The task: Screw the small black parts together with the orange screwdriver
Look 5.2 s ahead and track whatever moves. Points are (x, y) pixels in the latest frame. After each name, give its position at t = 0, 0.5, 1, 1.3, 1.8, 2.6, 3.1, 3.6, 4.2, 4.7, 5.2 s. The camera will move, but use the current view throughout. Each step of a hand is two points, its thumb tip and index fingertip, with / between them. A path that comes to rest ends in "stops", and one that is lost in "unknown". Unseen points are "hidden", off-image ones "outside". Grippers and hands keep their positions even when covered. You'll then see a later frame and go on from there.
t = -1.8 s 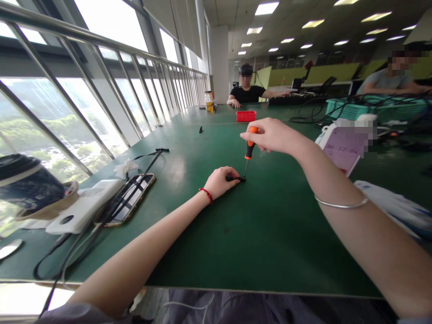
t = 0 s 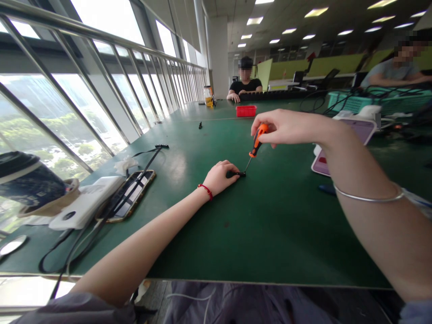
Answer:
orange and black screwdriver: (256, 146) (256, 146) (254, 147) (257, 146) (256, 147) (255, 146) (254, 147) (247, 147) (248, 148) (246, 147) (243, 148)
right hand: (254, 143)/(253, 141) (249, 135)/(255, 144) (246, 132)/(253, 143) (248, 133)/(255, 140) (250, 137)/(253, 140) (250, 141)/(252, 139) (246, 138)/(253, 143) (241, 137)/(246, 143) (242, 138)/(247, 144) (241, 141)/(244, 137) (236, 140)/(242, 138)

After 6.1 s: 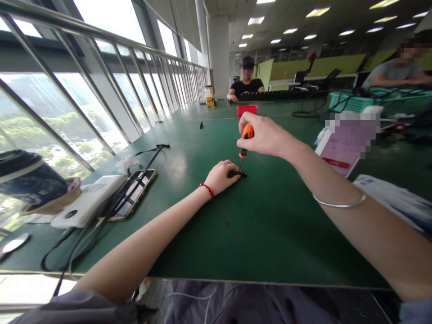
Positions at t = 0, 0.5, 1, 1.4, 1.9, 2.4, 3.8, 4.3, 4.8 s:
right hand: (241, 143)/(240, 134) (239, 145)/(238, 134) (238, 140)/(241, 135) (240, 137)/(242, 136) (237, 136)/(245, 140) (239, 143)/(239, 136) (235, 140)/(240, 144) (240, 141)/(241, 138) (240, 143)/(241, 139)

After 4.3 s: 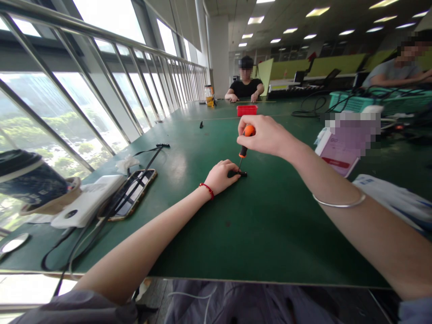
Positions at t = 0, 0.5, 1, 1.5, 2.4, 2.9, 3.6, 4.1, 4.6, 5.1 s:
orange and black screwdriver: (244, 148) (245, 149) (245, 148) (245, 149) (244, 150) (244, 149) (242, 147) (245, 149) (254, 145) (255, 144)
right hand: (240, 140)/(241, 138) (240, 143)/(242, 138) (239, 141)/(242, 141) (237, 137)/(244, 144) (239, 143)/(242, 143) (240, 143)/(240, 141) (241, 145)/(238, 136) (240, 144)/(241, 142) (248, 136)/(251, 139) (251, 136)/(253, 138)

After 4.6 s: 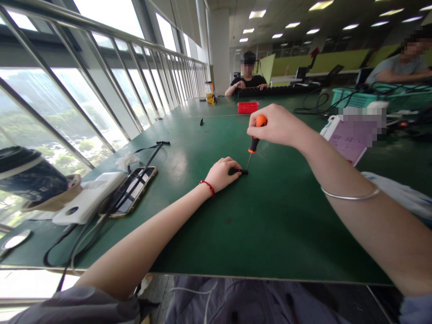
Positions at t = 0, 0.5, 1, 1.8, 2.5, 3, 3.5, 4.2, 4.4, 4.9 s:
orange and black screwdriver: (255, 141) (256, 141) (255, 143) (254, 147) (275, 162) (275, 162) (276, 161) (274, 158) (276, 165) (274, 166)
right hand: (250, 133)/(253, 136) (252, 132)/(255, 135) (251, 134)/(252, 137) (248, 138)/(252, 142) (274, 154)/(277, 162) (275, 156)/(277, 162) (276, 156)/(278, 161) (277, 162)/(278, 152) (273, 160)/(277, 160) (272, 161)/(275, 160)

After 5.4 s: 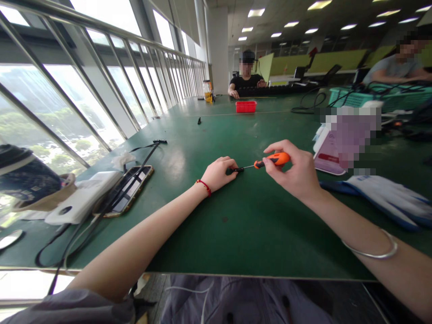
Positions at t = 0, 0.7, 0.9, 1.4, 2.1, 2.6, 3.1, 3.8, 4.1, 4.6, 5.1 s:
orange and black screwdriver: (267, 162) (268, 167) (266, 161) (269, 166) (268, 155) (257, 167) (255, 170) stops
small black parts assembly: (235, 170) (235, 170) (235, 170) (235, 170) (236, 169) (249, 170) (242, 174) stops
left hand: (236, 173)/(237, 172) (236, 173)/(237, 172) (236, 173)/(237, 172) (236, 174)/(237, 172) (236, 174)/(238, 172) (243, 174)/(247, 172) (247, 178)/(244, 179) stops
right hand: (265, 161)/(267, 159) (264, 164)/(265, 161) (264, 163)/(266, 155) (264, 163)/(266, 160) (260, 164)/(258, 159) (252, 176)/(251, 170) (252, 177)/(249, 173) stops

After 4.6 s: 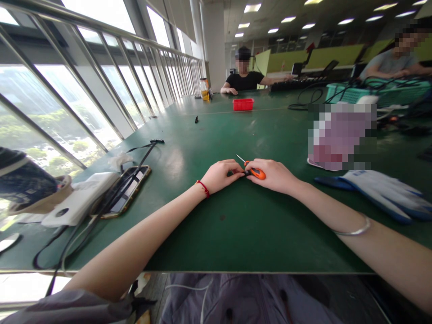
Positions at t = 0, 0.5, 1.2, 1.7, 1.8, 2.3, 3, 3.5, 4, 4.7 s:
orange and black screwdriver: (252, 168) (252, 168) (252, 169) (252, 169) (252, 169) (251, 169) (252, 168) (271, 158) (270, 158) (267, 154)
right hand: (249, 177)/(246, 173) (249, 177)/(246, 173) (248, 177)/(246, 174) (249, 176)/(247, 174) (248, 176)/(246, 174) (248, 176)/(246, 174) (249, 174)/(246, 172) (265, 152)/(274, 160) (264, 154)/(271, 161) (262, 158)/(268, 144)

